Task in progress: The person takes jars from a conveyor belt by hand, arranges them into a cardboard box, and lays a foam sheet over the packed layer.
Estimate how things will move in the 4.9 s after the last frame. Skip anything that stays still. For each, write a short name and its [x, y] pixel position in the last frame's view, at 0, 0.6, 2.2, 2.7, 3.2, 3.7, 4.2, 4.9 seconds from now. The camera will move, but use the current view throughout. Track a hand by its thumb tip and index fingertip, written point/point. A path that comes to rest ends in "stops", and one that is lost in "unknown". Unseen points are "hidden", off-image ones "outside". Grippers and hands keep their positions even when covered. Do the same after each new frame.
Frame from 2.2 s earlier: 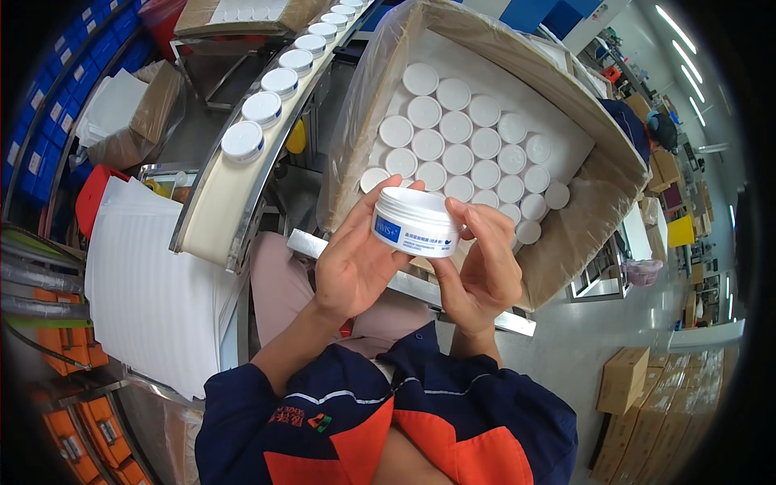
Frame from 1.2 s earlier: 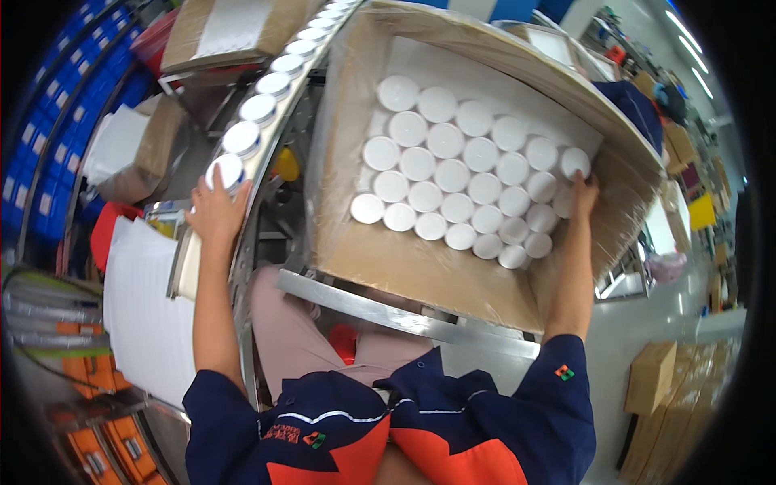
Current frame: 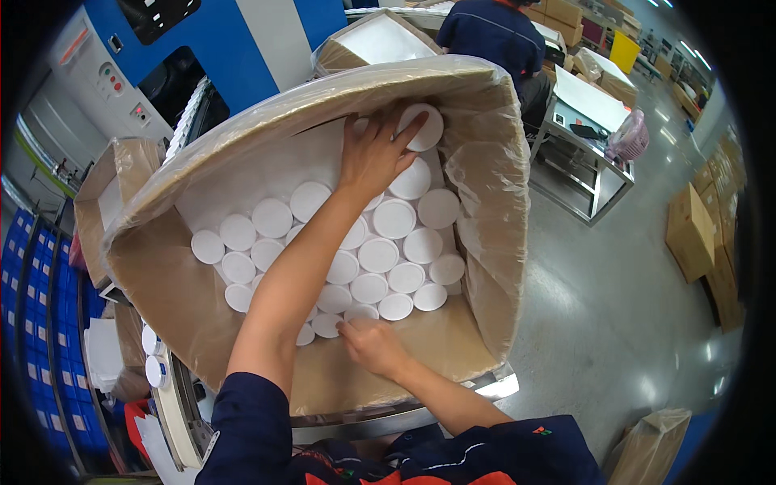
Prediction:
white jar with blue label: [366, 129] [365, 149] stops
white jar with blue label: [156, 370] [156, 370] hidden [148, 449] [178, 227] [195, 215] [210, 205] [210, 205]
white jar with blue label: [152, 339] [152, 339] [177, 417] [132, 426] [217, 200] [245, 190] stops
white jar with blue label: [135, 311] [135, 311] [160, 358] [124, 382] [277, 188] [280, 175] stops
white jar with blue label: [129, 293] [129, 293] [149, 337] [102, 343] [314, 162] [319, 157] [316, 168] [316, 168]
white foam sheet: [158, 451] [158, 451] [158, 451] [158, 451] [158, 451] [158, 451] [158, 451] outside
left hand: [413, 155]/[426, 117] [371, 301]/[365, 269] [196, 426]/[169, 419] [155, 436]/[124, 427] [237, 228]/[195, 193] [256, 211]/[237, 172] [314, 458]/[316, 452] outside
right hand: [345, 336]/[343, 330] [366, 318]/[367, 313] [183, 369]/[162, 335] [164, 384]/[124, 345] [288, 209]/[300, 163] [293, 200]/[309, 148] [319, 362]/[299, 333] [318, 377]/[309, 358]

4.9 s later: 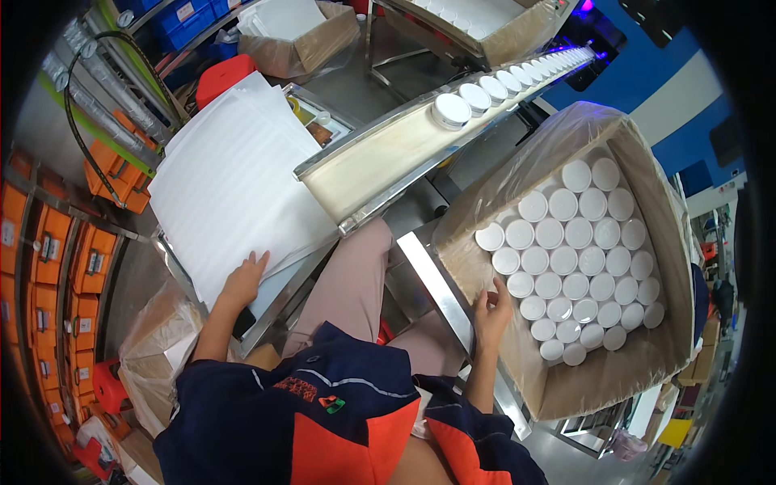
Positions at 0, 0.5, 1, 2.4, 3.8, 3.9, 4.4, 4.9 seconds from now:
white foam sheet: [233, 188] [178, 75] [541, 169] [583, 253] [593, 258] stops
white jar with blue label: [451, 110] [451, 110] [451, 110] [451, 110] hidden hidden hidden [486, 231]
white jar with blue label: [474, 98] [474, 98] [474, 98] [474, 98] [386, 156] [385, 157] [472, 201] [499, 258]
white jar with blue label: [492, 89] [492, 89] [492, 89] [492, 89] [417, 129] [415, 129] [556, 250] [529, 291]
white jar with blue label: [508, 81] [508, 81] [508, 81] [508, 81] [446, 106] [445, 107] [588, 261] [554, 305]
left hand: [250, 278]/[262, 251] [320, 175]/[314, 168] [425, 168]/[461, 90] [510, 282]/[530, 258] [385, 185]/[375, 139] [388, 182]/[377, 135] [464, 239]/[471, 165] [484, 271]/[516, 251]
right hand: [483, 294]/[496, 280] [349, 285]/[394, 206] [579, 302]/[574, 296] [515, 333]/[533, 328] [413, 158]/[425, 116] [410, 156]/[424, 114] [524, 260]/[568, 248] [505, 301]/[543, 291]

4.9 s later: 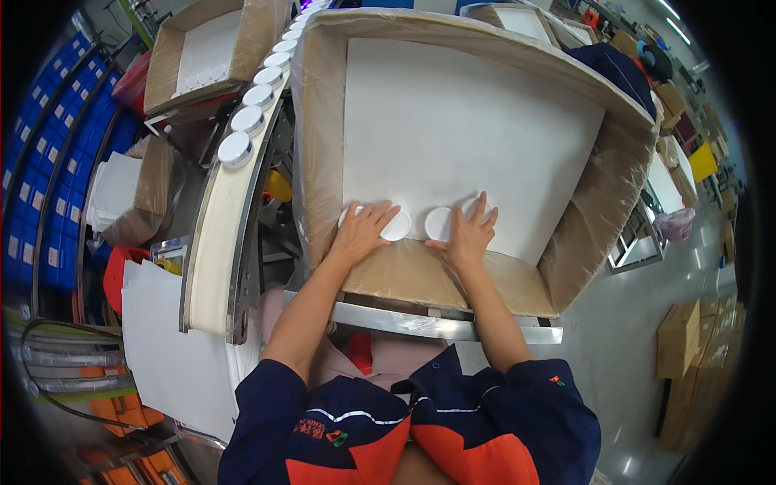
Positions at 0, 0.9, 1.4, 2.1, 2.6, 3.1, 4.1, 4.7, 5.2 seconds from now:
white jar with blue label: [441, 224] [422, 232] stops
white jar with blue label: [477, 211] [461, 228] [459, 240] [459, 240] [459, 240] [459, 240] [459, 240] [459, 240] hidden
white jar with blue label: [235, 149] [235, 149] [235, 149] [219, 231] [273, 263] [513, 236] [511, 239] [511, 239] hidden
white jar with blue label: [247, 120] [247, 120] [247, 120] [227, 192] [290, 206] [540, 242] [536, 247] [520, 250] [520, 250]
white jar with blue label: [257, 97] [257, 97] [257, 97] [257, 97] [257, 97] [257, 97] [257, 97] [257, 97] [227, 215]
white jar with blue label: [268, 78] [268, 78] [268, 78] [268, 78] [268, 78] [268, 78] [268, 78] [268, 78] [249, 173]
left hand: [391, 245]/[397, 206] [364, 264]/[359, 255] [365, 270]/[361, 270] [365, 269]/[365, 271] [366, 273]/[363, 271] [363, 271]/[358, 274] [370, 269]/[365, 270] stops
right hand: [433, 248]/[457, 209] [441, 245]/[469, 213] [365, 230]/[365, 216] [236, 251]/[218, 198] [288, 289]/[275, 225] [498, 254]/[530, 232] [535, 247]/[556, 238] [233, 233]/[218, 181] [235, 240]/[225, 191]

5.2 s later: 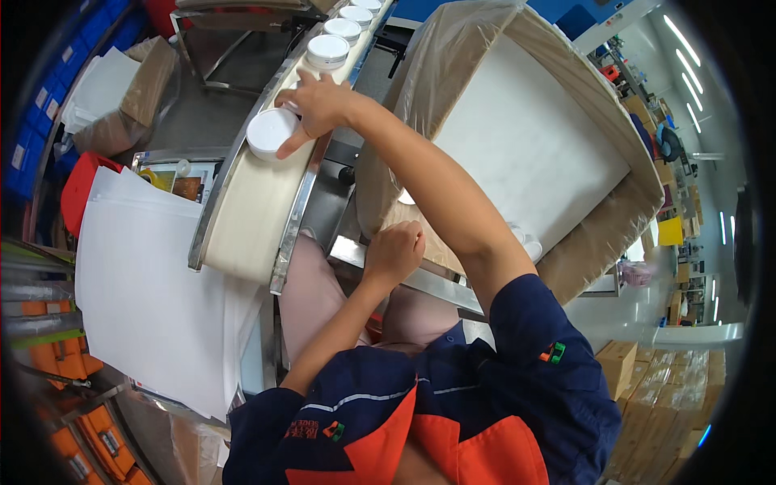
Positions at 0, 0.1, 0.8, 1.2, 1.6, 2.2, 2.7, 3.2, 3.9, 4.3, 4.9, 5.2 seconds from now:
white jar with blue label: [273, 132] [276, 134] [484, 247] [501, 256] [507, 261] [506, 262] [503, 263] [505, 264] [521, 262] [505, 239] [528, 214] [532, 224]
white jar with blue label: [297, 97] [301, 97] [523, 211] [536, 225] [544, 230] [540, 232] [532, 228] [535, 229] [561, 239] [552, 232] [549, 234] [542, 236]
left hand: [421, 235]/[414, 239] [422, 234]/[415, 238] [460, 277]/[478, 233] [475, 283]/[506, 242] [480, 288]/[514, 248] [480, 289]/[518, 249] [485, 290]/[517, 240] [482, 289]/[512, 237] [493, 281]/[512, 238] [475, 255]/[472, 210] [521, 214]/[518, 195] [524, 223]/[524, 207]
right hand: [286, 163]/[282, 105] [290, 165]/[285, 110] [469, 269]/[506, 218] [486, 268]/[521, 230] [489, 271]/[531, 237] [487, 272]/[526, 235] [483, 267]/[516, 235] [484, 270]/[520, 235] [503, 279]/[541, 242] [519, 258]/[549, 228] [538, 237]/[562, 229] [530, 239]/[555, 228]

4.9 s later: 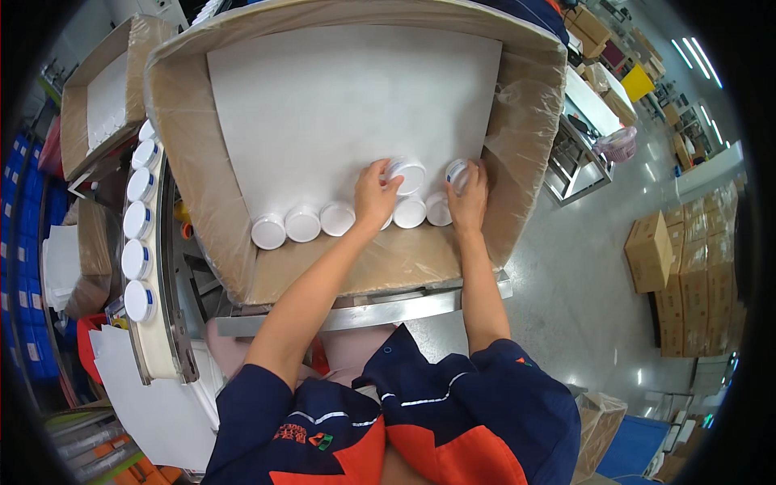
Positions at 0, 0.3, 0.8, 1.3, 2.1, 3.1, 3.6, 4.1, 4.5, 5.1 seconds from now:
white jar with blue label: [405, 176] [427, 179] [431, 184] stops
white jar with blue label: [139, 301] [139, 301] [139, 301] [139, 301] [133, 368] [352, 187] stops
white jar with blue label: [136, 259] [136, 259] [136, 259] [136, 259] [110, 322] [388, 176] [385, 182] [388, 181] [341, 207] [341, 207]
white jar with blue label: [137, 219] [137, 219] [137, 219] [137, 219] [137, 219] [223, 196] [262, 189] hidden hidden hidden
white jar with blue label: [141, 186] [141, 186] [141, 186] [141, 186] [141, 186] [136, 260] [314, 176] [324, 193] stops
white jar with blue label: hidden hidden hidden [121, 199] [121, 199] [121, 199] [121, 199] [121, 199] [121, 199] [125, 242]
white jar with blue label: hidden hidden hidden [128, 167] [128, 167] [128, 167] [128, 167] [128, 167] [128, 167] [143, 193]
white jar with blue label: hidden hidden hidden hidden [140, 144] [140, 144] [140, 144] [140, 144] [140, 144] [138, 168]
left hand: [401, 179]/[387, 161] [420, 181]/[412, 164] [368, 245]/[365, 223] [295, 288]/[282, 274] [268, 330]/[255, 317] [147, 265]/[117, 267] [311, 204]/[296, 159] [320, 213]/[298, 176] [268, 301]/[261, 295] [168, 239]/[131, 220]
right hand: [448, 185]/[471, 160] [443, 192]/[464, 163] [461, 196]/[473, 173] [195, 337]/[155, 304] [169, 373]/[125, 331] [346, 211]/[378, 171] [386, 188]/[404, 167] [392, 181]/[408, 162] [192, 273]/[170, 242] [139, 183]/[138, 159]

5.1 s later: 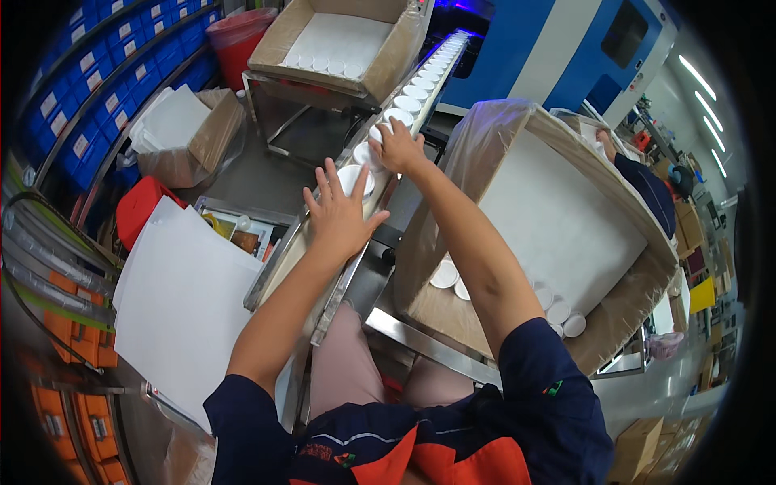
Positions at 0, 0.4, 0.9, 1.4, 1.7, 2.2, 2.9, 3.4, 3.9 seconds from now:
white jar with blue label: hidden hidden hidden [495, 225] [470, 214] [471, 225] stops
white jar with blue label: [354, 181] [333, 213] [338, 218] [533, 240] [503, 230] [499, 240] stops
white jar with blue label: [369, 155] [356, 173] [391, 180] [535, 257] [528, 254] [516, 257] hidden hidden hidden
white jar with blue label: [383, 133] [375, 147] [440, 145] [558, 268] [555, 266] [543, 266] hidden hidden hidden
white jar with blue label: [398, 118] [398, 118] [398, 118] [398, 118] [398, 118] [398, 118] [398, 118] [381, 165] [349, 194]
white jar with blue label: [407, 104] [407, 104] [407, 104] [407, 104] [407, 104] [407, 104] [407, 104] [389, 140] [364, 156]
left hand: [382, 214]/[360, 167] [355, 246]/[333, 214] [341, 240]/[310, 202] [511, 261]/[529, 217] [485, 245]/[504, 213] [466, 276]/[475, 240] [444, 318]/[442, 310] stops
right hand: [368, 143]/[376, 124] [363, 195]/[359, 149] [385, 215]/[414, 155] [518, 263]/[552, 258] [512, 264]/[546, 256] [505, 267]/[542, 252] [482, 210]/[484, 196] [351, 154]/[370, 135] [352, 219]/[349, 178]

